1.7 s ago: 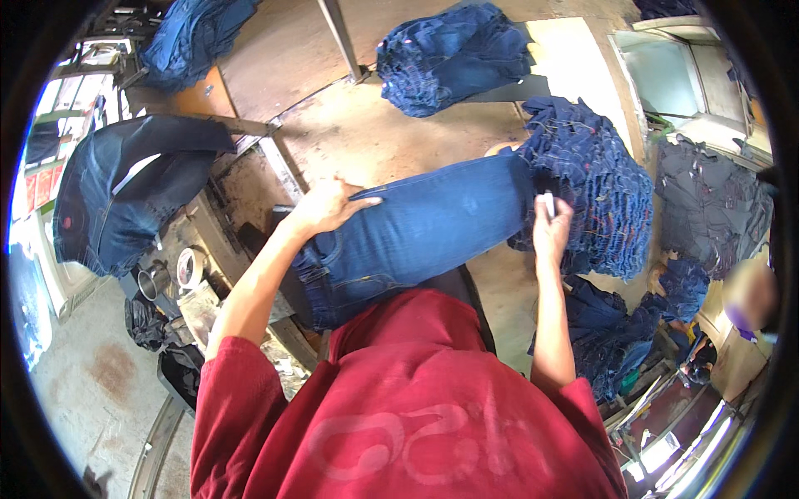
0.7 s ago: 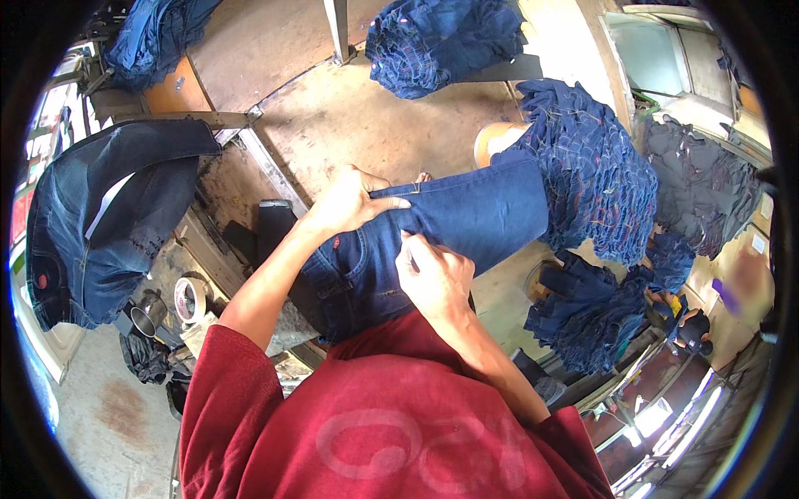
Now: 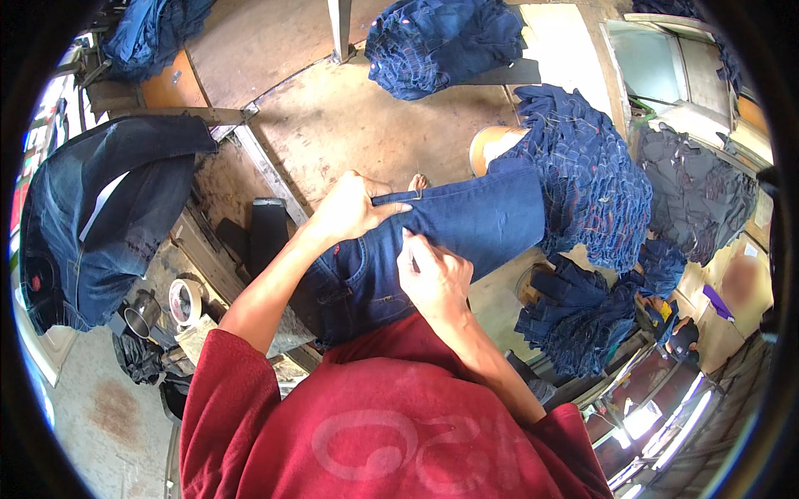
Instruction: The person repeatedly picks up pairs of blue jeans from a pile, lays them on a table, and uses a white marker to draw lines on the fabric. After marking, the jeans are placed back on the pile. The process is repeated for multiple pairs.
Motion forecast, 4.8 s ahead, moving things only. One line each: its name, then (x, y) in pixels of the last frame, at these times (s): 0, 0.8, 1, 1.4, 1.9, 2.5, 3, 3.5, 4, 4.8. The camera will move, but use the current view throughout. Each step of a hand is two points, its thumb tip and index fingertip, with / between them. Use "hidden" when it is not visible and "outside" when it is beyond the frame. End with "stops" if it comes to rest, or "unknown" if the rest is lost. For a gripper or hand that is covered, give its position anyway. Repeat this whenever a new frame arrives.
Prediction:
blue jeans: (431, 231) (433, 227) (434, 228) (432, 231) (434, 230) (435, 229) (435, 229) (435, 229) (435, 228) (422, 248)
white marker: (409, 242) (415, 243) (414, 237) (413, 246) (417, 252) (419, 243) (423, 247) (421, 250) (418, 251) (494, 258)
left hand: (405, 208)/(402, 199) (404, 208)/(401, 199) (403, 209)/(402, 199) (399, 205)/(394, 196) (395, 204)/(392, 195) (397, 202)/(395, 194) (401, 202)/(395, 196) (398, 204)/(394, 193) (399, 203)/(390, 199) (341, 305)/(334, 285)
right hand: (408, 242)/(410, 241) (411, 242)/(416, 247) (415, 244)/(414, 243) (414, 255)/(414, 249) (417, 253)/(418, 254) (419, 251)/(421, 253) (422, 253)/(422, 249) (419, 251)/(422, 256) (417, 250)/(418, 252) (491, 267)/(490, 251)

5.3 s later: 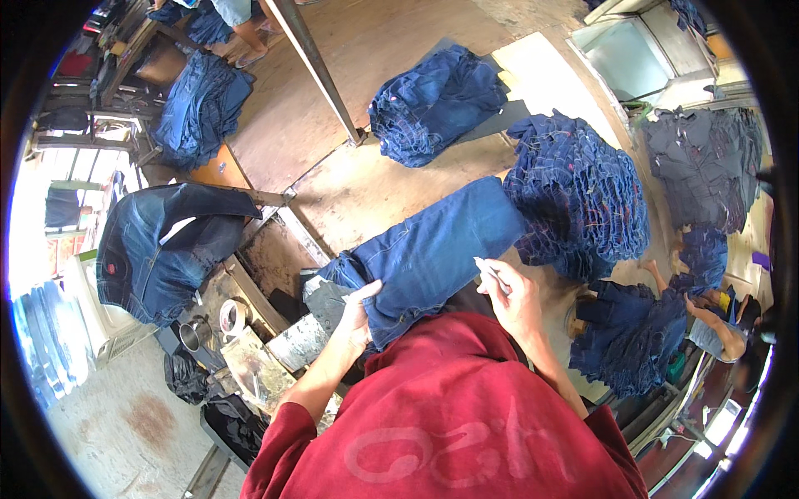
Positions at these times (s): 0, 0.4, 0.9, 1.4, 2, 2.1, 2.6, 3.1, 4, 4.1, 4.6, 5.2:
blue jeans: (424, 256) (419, 254) (417, 258) (414, 259) (414, 253) (415, 252) (414, 254) (401, 257) (423, 255) (420, 255) (428, 254) (452, 235)
white marker: (486, 268) (466, 289) (464, 289) (447, 277) (410, 283) (420, 275) (427, 264) (406, 260) (486, 207) (484, 208) (484, 207) (525, 234)
left hand: (377, 285)/(398, 281) (380, 286)/(396, 283) (378, 298)/(390, 295) (378, 300)/(388, 293) (382, 305)/(388, 288) (381, 305)/(387, 288) (380, 300)/(385, 289) (381, 302)/(386, 287) (374, 250)/(373, 254) (337, 232)/(337, 238) (434, 321)/(426, 315) (451, 264)/(433, 250)
right hand: (486, 275)/(481, 262) (463, 294)/(460, 282) (461, 293)/(457, 281) (452, 279)/(448, 275) (409, 282)/(420, 285) (418, 271)/(431, 276) (422, 262)/(435, 266) (398, 261)/(416, 267) (486, 204)/(481, 215) (484, 204)/(478, 215) (485, 201)/(477, 215) (502, 237)/(520, 245)

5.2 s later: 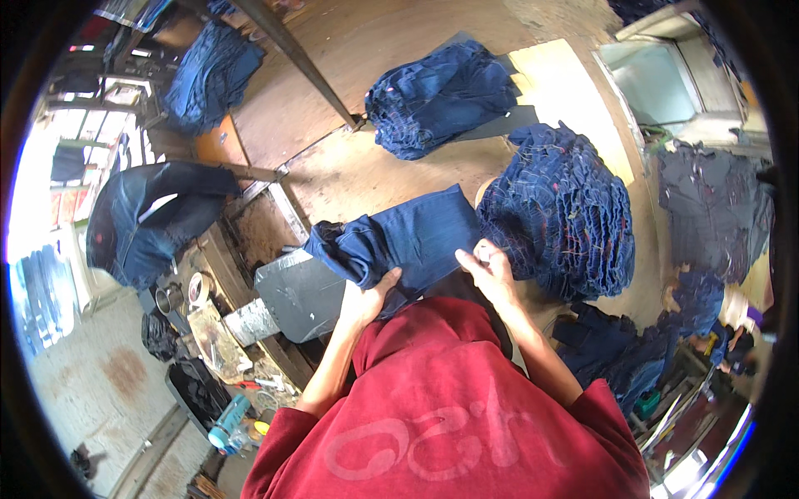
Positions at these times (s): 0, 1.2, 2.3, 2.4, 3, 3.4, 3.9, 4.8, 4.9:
blue jeans: (402, 243) (413, 234) (408, 239) (409, 240) (405, 235) (399, 246) (449, 211) (368, 265) (363, 267)
white marker: (481, 253) (440, 260) (452, 259) (450, 252) (414, 267) (507, 243) (569, 164) (422, 305) (420, 283)
left hand: (394, 272)/(382, 255) (408, 263)/(411, 259) (409, 272)/(416, 265) (410, 277)/(419, 269) (413, 276)/(415, 261) (375, 312)/(376, 295) (409, 286)/(412, 286) (319, 330)/(315, 300) (302, 321)/(293, 296)
right hand: (455, 253)/(474, 264) (434, 258)/(445, 273) (447, 258)/(454, 257) (448, 261)/(456, 252) (421, 274)/(425, 262) (492, 238)/(509, 239) (556, 155)/(562, 175) (402, 310)/(412, 301) (395, 293)/(402, 280)

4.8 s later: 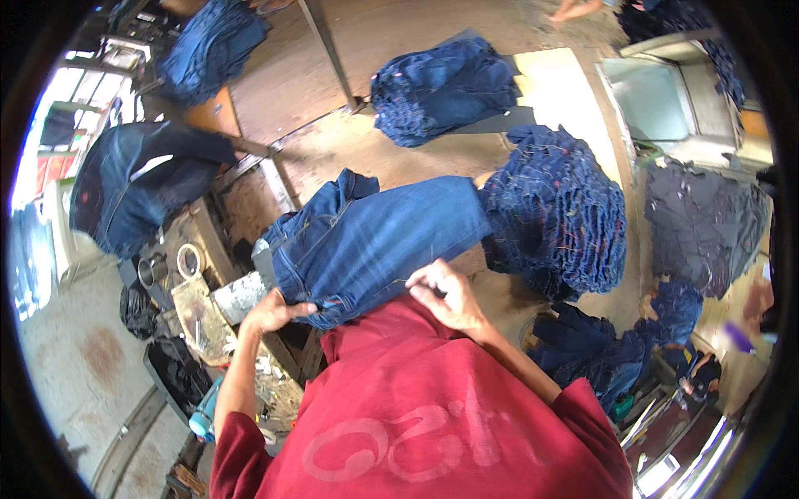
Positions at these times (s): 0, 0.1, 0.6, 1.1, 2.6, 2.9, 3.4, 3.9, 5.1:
white marker: (431, 286) (431, 262) (408, 260) (376, 216) (385, 230) (392, 246) (392, 241) (393, 237) (399, 234)
left hand: (317, 309)/(312, 277) (300, 298)/(289, 272) (416, 189)/(385, 204) (401, 168)/(381, 183) (399, 163)/(384, 180) (400, 163)/(385, 181) (398, 164)/(383, 182) (398, 163)/(383, 181) (366, 249)/(360, 243)
right hand: (411, 290)/(420, 281) (406, 272)/(412, 259) (406, 263)/(410, 256) (378, 223)/(376, 214) (388, 233)/(386, 231) (393, 247)/(390, 239) (392, 245)/(392, 244) (394, 242)/(394, 244) (397, 232)/(405, 229)

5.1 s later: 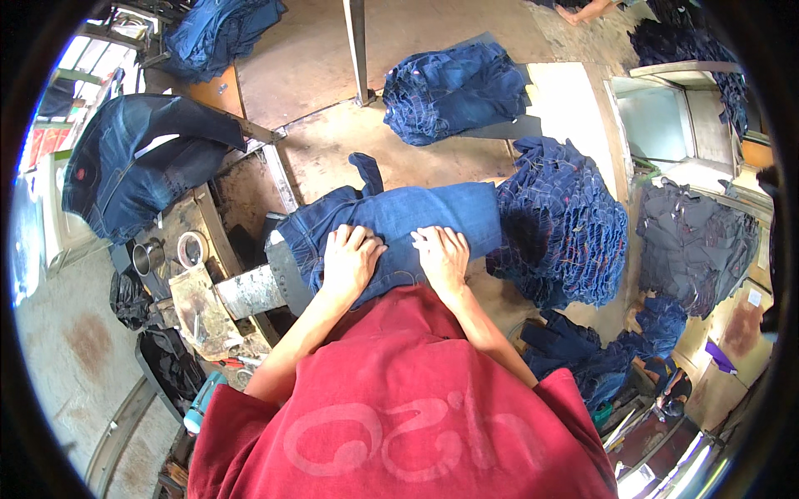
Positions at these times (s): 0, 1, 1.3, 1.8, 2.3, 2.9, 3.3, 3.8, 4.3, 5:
blue jeans: (393, 231) (396, 214) (393, 214) (394, 216) (395, 215) (394, 215) (395, 215) (401, 221) (372, 229) (479, 174)
white marker: (417, 237) (430, 235) (433, 235) (432, 246) (436, 252) (438, 253) (439, 252) (425, 269) (495, 228) (566, 219)
left hand: (383, 250)/(378, 243) (397, 257)/(399, 251) (396, 253)/(393, 241) (397, 261)/(402, 257) (398, 264)/(402, 258) (404, 272)/(401, 258) (407, 270)/(406, 259) (400, 289)/(395, 257) (296, 252)/(321, 244) (521, 155)/(512, 140)
right hand: (415, 236)/(423, 233) (422, 234)/(429, 232) (424, 236)/(428, 234) (420, 245)/(434, 257) (427, 249)/(438, 261) (428, 251)/(438, 264) (427, 250)/(439, 264) (432, 270)/(441, 271) (482, 212)/(481, 223) (565, 214)/(566, 223)

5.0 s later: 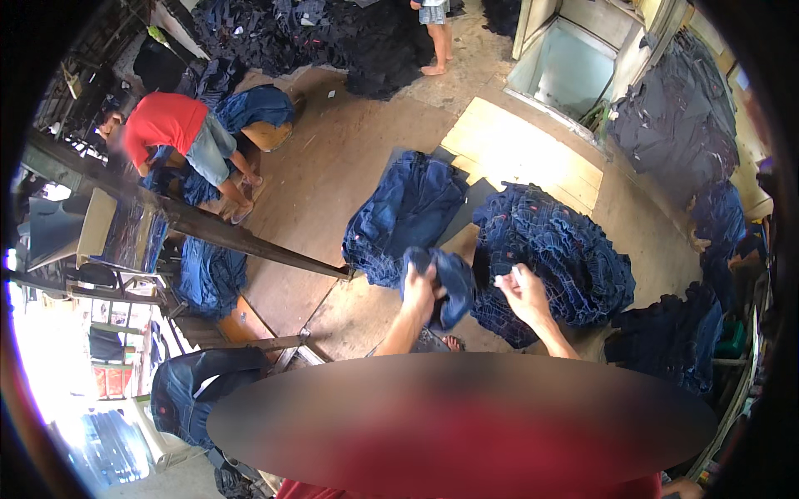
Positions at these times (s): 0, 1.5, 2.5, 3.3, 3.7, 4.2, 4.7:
blue jeans: (443, 284) (389, 231) stops
white marker: (504, 279) hidden hidden (420, 384) (366, 405) (357, 392) (360, 394)
blue jeans: hidden (457, 192) (394, 383) (385, 385) (377, 387) (376, 379) (376, 379)
left hand: (430, 265)/(421, 256) (434, 225)/(451, 224) (321, 429)/(330, 423) (362, 389)/(345, 371) (356, 386)/(348, 373) (358, 379)/(348, 377) (358, 378)/(349, 375)
right hand: (498, 278)/(509, 281) (463, 262)/(472, 232) (405, 397)/(421, 387) (412, 387)/(413, 378) (368, 406)/(363, 400) (359, 395)/(358, 391) (362, 396)/(358, 393)

